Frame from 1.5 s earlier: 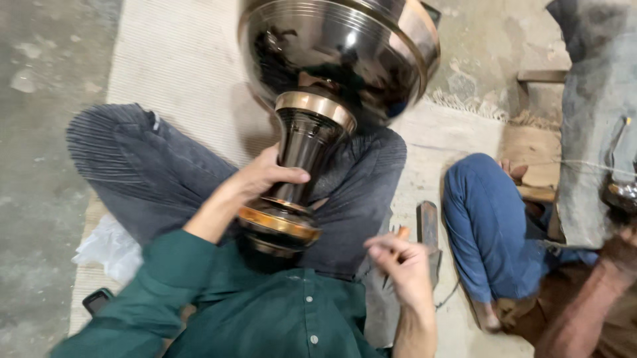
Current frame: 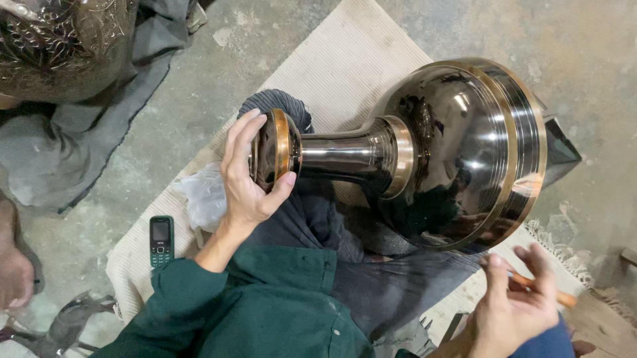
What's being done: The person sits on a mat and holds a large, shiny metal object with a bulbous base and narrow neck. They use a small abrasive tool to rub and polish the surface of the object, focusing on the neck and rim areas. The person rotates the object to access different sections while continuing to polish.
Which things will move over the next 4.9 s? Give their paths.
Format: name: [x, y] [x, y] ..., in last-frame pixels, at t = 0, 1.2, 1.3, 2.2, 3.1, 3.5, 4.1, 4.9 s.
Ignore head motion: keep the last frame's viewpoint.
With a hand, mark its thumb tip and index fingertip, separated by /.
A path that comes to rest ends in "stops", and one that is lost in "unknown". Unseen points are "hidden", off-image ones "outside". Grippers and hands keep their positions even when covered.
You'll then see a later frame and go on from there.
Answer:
large shiny dark metal vase with brass bands: [423, 156] [412, 136] [410, 134] [412, 125] [409, 121] [411, 122] [410, 119] [405, 119]
small hand tool with orange handle: [532, 284] [354, 139] [353, 139] [355, 140] [353, 138] [353, 139] [352, 139] [352, 146]
left hand: [294, 173]/[260, 118] [292, 170]/[261, 111] [291, 168]/[260, 110] [295, 156]/[264, 104] [297, 144]/[264, 91] [293, 143]/[262, 92] [291, 138]/[257, 90] [291, 133]/[253, 83]
right hand: [491, 253]/[525, 241] [320, 144]/[321, 141] [318, 144]/[320, 142] [315, 142]/[321, 145] [315, 139]/[320, 142] [315, 140]/[319, 143] [311, 140]/[318, 147] [320, 151]/[325, 154]

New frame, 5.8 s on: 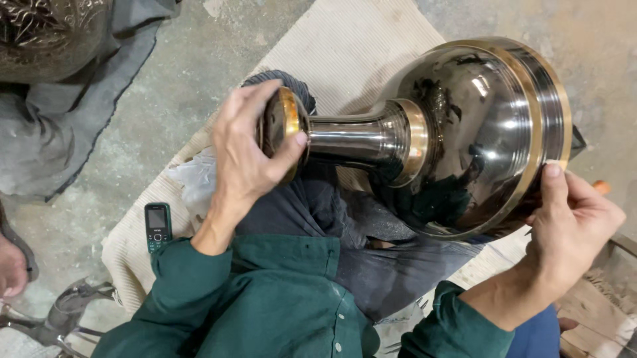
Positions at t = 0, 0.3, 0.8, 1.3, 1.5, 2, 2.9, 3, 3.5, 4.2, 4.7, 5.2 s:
large shiny dark metal vase with brass bands: [438, 141] [438, 138] [434, 125] [435, 117] [437, 119] [441, 122] [440, 117] [439, 117] [441, 113] [444, 107] stops
small hand tool with orange handle: [577, 199] [570, 216] [372, 125] [369, 123] [370, 124] [372, 127] stops
left hand: [299, 135]/[271, 85] [303, 151]/[286, 92] [304, 146]/[285, 93] [306, 147]/[289, 88] [308, 146]/[291, 91] [310, 146]/[295, 93] [310, 138]/[294, 86] [309, 136]/[293, 84] [305, 130]/[292, 77] [303, 115]/[290, 69] [305, 111]/[290, 67] [307, 108]/[291, 64]
right hand: [555, 174]/[547, 172] [501, 175]/[545, 161] [333, 128]/[333, 119] [333, 127]/[335, 123] [332, 128]/[336, 125] [333, 128]/[337, 129] [331, 129]/[338, 132] stops

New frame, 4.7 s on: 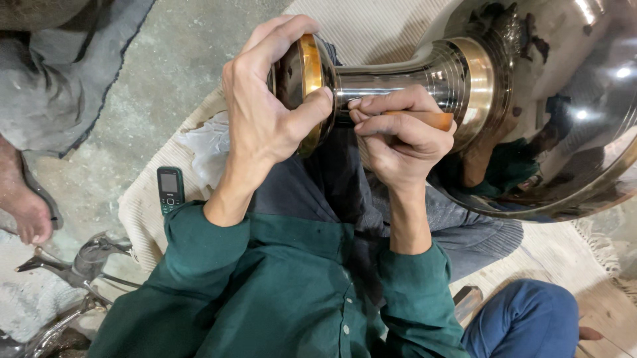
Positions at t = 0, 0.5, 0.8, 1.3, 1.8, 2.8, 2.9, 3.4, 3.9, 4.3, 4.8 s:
large shiny dark metal vase with brass bands: [504, 95] [507, 94] [507, 96] [506, 99] [497, 142] [506, 124] [505, 125] [506, 122] [508, 122] [511, 118] [511, 117]
small hand tool with orange handle: [406, 117] [407, 118] [406, 120] [619, 238] outside [412, 112] [412, 112] stops
left hand: [322, 92]/[307, 35] [325, 88]/[309, 32] [322, 88]/[310, 30] [330, 90]/[308, 30] [329, 105]/[309, 28] [332, 128]/[297, 35] [335, 131]/[298, 36] [335, 120]/[299, 33] [336, 116]/[300, 34] [336, 110]/[300, 33] [336, 100]/[300, 28]
right hand: [353, 111]/[361, 122] [355, 111]/[362, 124] [353, 113]/[360, 125] [625, 195]/[617, 197] outside/[612, 216] [368, 109]/[372, 104] [368, 109]/[372, 104] [365, 112]/[372, 110] [366, 113]/[372, 113] [368, 115]/[374, 114] [363, 110]/[372, 114]

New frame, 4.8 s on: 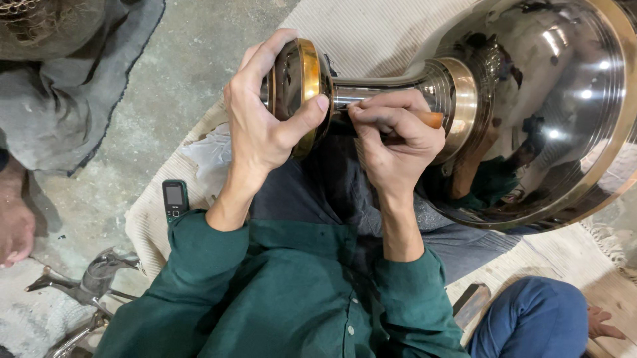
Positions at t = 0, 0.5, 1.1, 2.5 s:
small hand tool with orange handle: [399, 115] [398, 115] [398, 121] [456, 150]
left hand: [324, 103]/[290, 40] [323, 97]/[288, 34] [322, 90]/[288, 29] [324, 83]/[292, 20]
right hand: [352, 111]/[360, 115] [350, 110]/[357, 116] [349, 113]/[356, 119] [375, 135]/[385, 133]

